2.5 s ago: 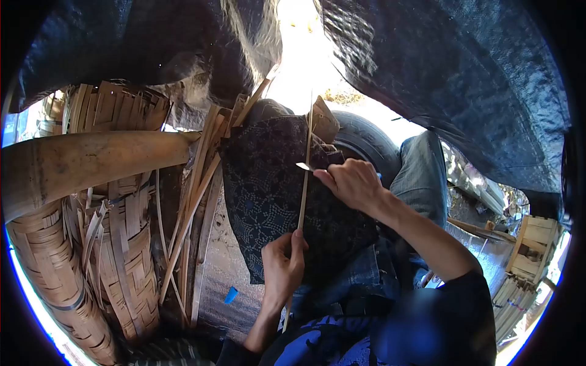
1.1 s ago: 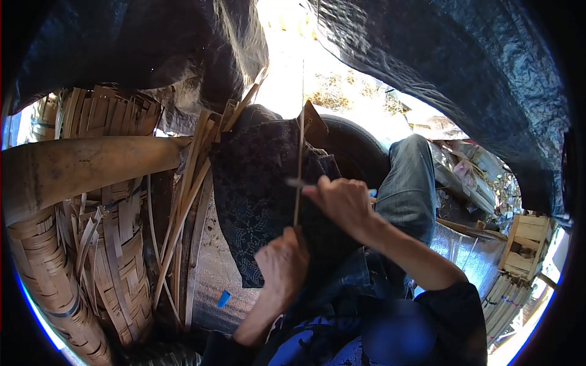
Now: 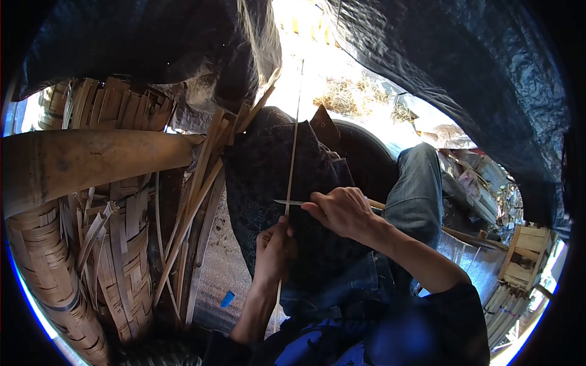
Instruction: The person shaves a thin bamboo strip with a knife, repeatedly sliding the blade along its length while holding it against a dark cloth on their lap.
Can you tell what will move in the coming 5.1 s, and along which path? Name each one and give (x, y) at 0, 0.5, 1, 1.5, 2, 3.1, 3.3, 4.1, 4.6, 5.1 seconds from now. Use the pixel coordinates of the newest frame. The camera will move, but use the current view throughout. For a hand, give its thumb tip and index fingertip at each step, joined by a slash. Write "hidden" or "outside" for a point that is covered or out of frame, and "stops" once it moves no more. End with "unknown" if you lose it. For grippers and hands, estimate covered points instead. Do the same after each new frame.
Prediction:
thin bamboo strip: (289, 190) (293, 189) (313, 177) (310, 179) (310, 183) (312, 187) (300, 178) (311, 188) stops
knife with blue handle: (304, 204) (306, 141) (330, 128) (339, 163) (324, 207) (321, 156) (308, 151) (320, 211) (320, 206) (320, 203)
left hand: (281, 217)/(290, 235) (285, 222)/(293, 241) (304, 230)/(312, 245) (306, 222)/(305, 221) (308, 224)/(304, 221) (307, 224)/(309, 232) (297, 215)/(303, 237) (308, 225)/(302, 237) stops
right hand: (303, 206)/(325, 210) (308, 142)/(321, 147) (318, 126)/(313, 144) (330, 171)/(341, 184) (324, 211)/(344, 212) (306, 156)/(307, 174) (310, 154)/(313, 166) (316, 213)/(340, 217) (315, 209)/(336, 211) (312, 206)/(335, 207)

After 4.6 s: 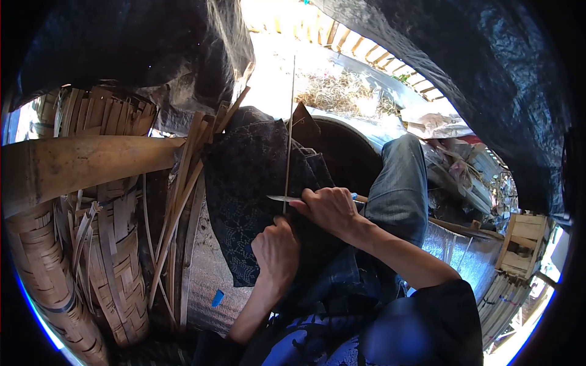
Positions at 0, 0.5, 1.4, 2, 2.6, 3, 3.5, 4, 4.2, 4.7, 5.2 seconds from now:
thin bamboo strip: (287, 185) (286, 184) (287, 184) (285, 179) (266, 182) (263, 183) (265, 168) (286, 171) (292, 164) (289, 163) (284, 176)
knife with blue handle: (298, 200) (297, 198) (296, 192) (326, 103) (278, 197) (277, 173) (297, 113) (312, 150) (315, 181) (304, 188) (298, 193)
left hand: (285, 222)/(282, 230) (285, 220)/(281, 228) (287, 219)/(283, 226) (278, 216)/(278, 235) (260, 207)/(262, 231) (256, 207)/(258, 231) (259, 211)/(271, 238) (277, 204)/(280, 210) (287, 195)/(289, 204) (285, 197)/(283, 209) (283, 204)/(280, 212)
right hand: (292, 203)/(315, 205) (290, 201)/(313, 201) (291, 193)/(312, 196) (322, 90)/(329, 107) (274, 199)/(297, 203) (276, 173)/(297, 178) (283, 111)/(286, 134) (310, 153)/(314, 158) (316, 185)/(320, 185) (306, 187)/(323, 194) (295, 196)/(317, 200)

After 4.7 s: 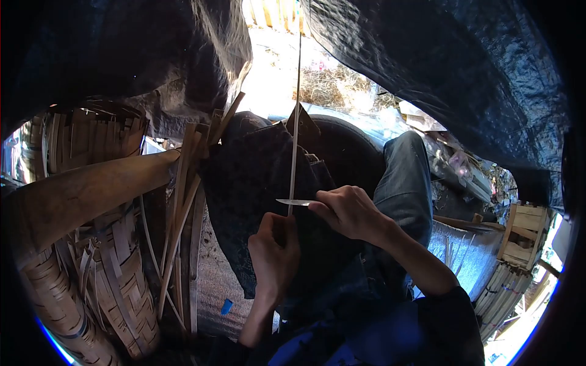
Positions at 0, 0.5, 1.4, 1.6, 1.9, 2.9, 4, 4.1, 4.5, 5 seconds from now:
thin bamboo strip: (293, 178) (288, 190) (282, 192) (279, 198) (276, 225) (276, 200) (290, 207) (289, 216) (266, 211) (285, 185)
knife with blue handle: (310, 203) (303, 206) (292, 177) (287, 172) (283, 147) (334, 118) (303, 177) (302, 165) (326, 104) (297, 129)
left hand: (292, 216)/(290, 227) (289, 220)/(286, 228) (283, 228)/(282, 237) (280, 234)/(278, 244) (275, 269)/(274, 280) (274, 247)/(272, 256) (289, 239)/(286, 251) (287, 254)/(285, 265) (268, 261)/(268, 273) (281, 224)/(289, 240)
right hand: (312, 204)/(330, 208) (300, 210)/(322, 211) (289, 180)/(309, 184) (287, 172)/(305, 175) (284, 150)/(300, 154) (335, 116)/(340, 137) (302, 178)/(316, 184) (302, 166)/(313, 173) (325, 93)/(315, 124) (278, 125)/(275, 143)

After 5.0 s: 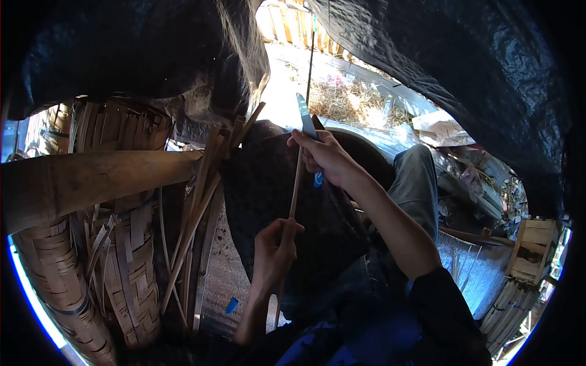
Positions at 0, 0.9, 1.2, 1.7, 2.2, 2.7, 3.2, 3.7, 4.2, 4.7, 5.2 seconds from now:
thin bamboo strip: (297, 183) (296, 192) (288, 187) (293, 190) (296, 196) (297, 200) (297, 207) (298, 212) (290, 193) (286, 197) (281, 206)
knife with blue handle: (310, 135) (313, 207) (309, 204) (309, 208) (310, 211) (311, 209) (315, 145) (310, 146) (347, 125) (301, 209) (297, 174)
left hand: (291, 218)/(297, 235) (294, 225)/(292, 234) (288, 220)/(286, 223) (293, 223)/(288, 226) (294, 227)/(287, 246) (301, 231)/(296, 247) (293, 250)/(287, 267) (297, 251)/(289, 271) (282, 233)/(286, 258) (274, 225)/(278, 249) (275, 232)/(278, 257)
right hand: (293, 130)/(290, 147) (313, 211)/(331, 213) (309, 207)/(328, 210) (308, 212)/(328, 214) (309, 214)/(330, 216) (311, 211)/(330, 214) (313, 148)/(329, 150) (307, 148)/(321, 155) (346, 120)/(353, 145) (302, 212)/(321, 216) (296, 176)/(315, 182)

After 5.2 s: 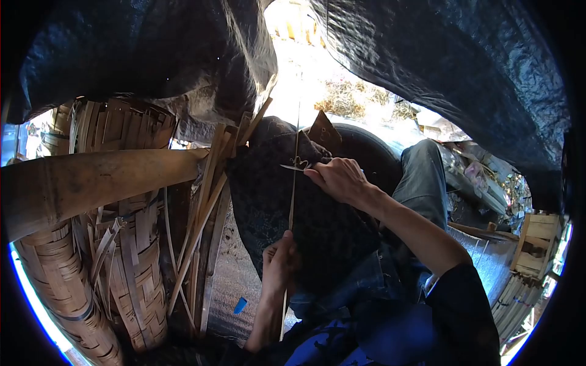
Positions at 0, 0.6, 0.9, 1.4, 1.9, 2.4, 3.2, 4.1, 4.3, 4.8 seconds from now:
thin bamboo strip: (292, 203) (301, 199) (303, 191) (302, 195) (308, 209) (304, 195) (299, 229) (306, 172) (304, 177) (300, 179)
knife with blue handle: (306, 171) (340, 114) (320, 209) (315, 205) (326, 166) (319, 202) (316, 135) (328, 187) (323, 191) (318, 191)
left hand: (286, 231)/(290, 256) (295, 233)/(301, 258) (302, 220)/(301, 239) (300, 226)/(300, 247) (307, 244)/(308, 269) (299, 227)/(302, 252) (292, 273)/(295, 298) (303, 191)/(312, 208) (300, 199)/(309, 214) (299, 201)/(308, 215)
right hand: (306, 172)/(325, 178) (335, 107)/(344, 128) (323, 207)/(341, 215) (315, 208)/(337, 210) (327, 167)/(341, 174) (319, 203)/(338, 211) (315, 125)/(329, 137) (329, 186)/(344, 194) (323, 193)/(341, 199) (317, 191)/(334, 195)

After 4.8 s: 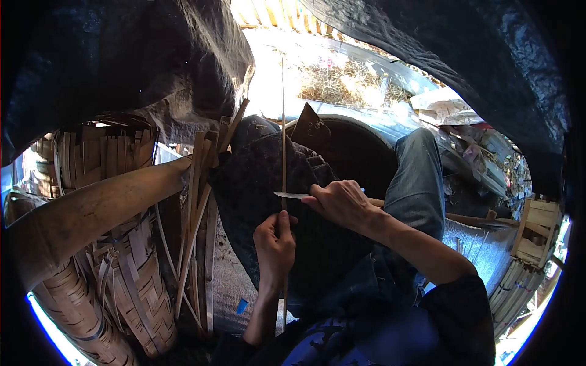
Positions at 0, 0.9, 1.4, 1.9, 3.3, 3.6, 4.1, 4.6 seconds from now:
thin bamboo strip: (284, 188) (290, 203) (286, 218) (292, 199) (290, 205) (296, 195) (288, 192) (281, 196)
knife with blue handle: (305, 197) (303, 186) (319, 110) (304, 148) (310, 132) (307, 138) (311, 213) (305, 213)
left hand: (284, 212)/(296, 225) (292, 238)/(301, 248) (279, 258)/(294, 271) (284, 237)/(300, 257) (285, 243)/(302, 263) (289, 226)/(306, 243) (286, 217)/(297, 233) (284, 222)/(294, 235)
right hand: (304, 198)/(323, 199) (302, 190)/(321, 192) (309, 109)/(321, 124) (288, 153)/(294, 170) (305, 132)/(311, 160) (296, 139)/(298, 161) (313, 216)/(331, 217) (302, 217)/(324, 215)

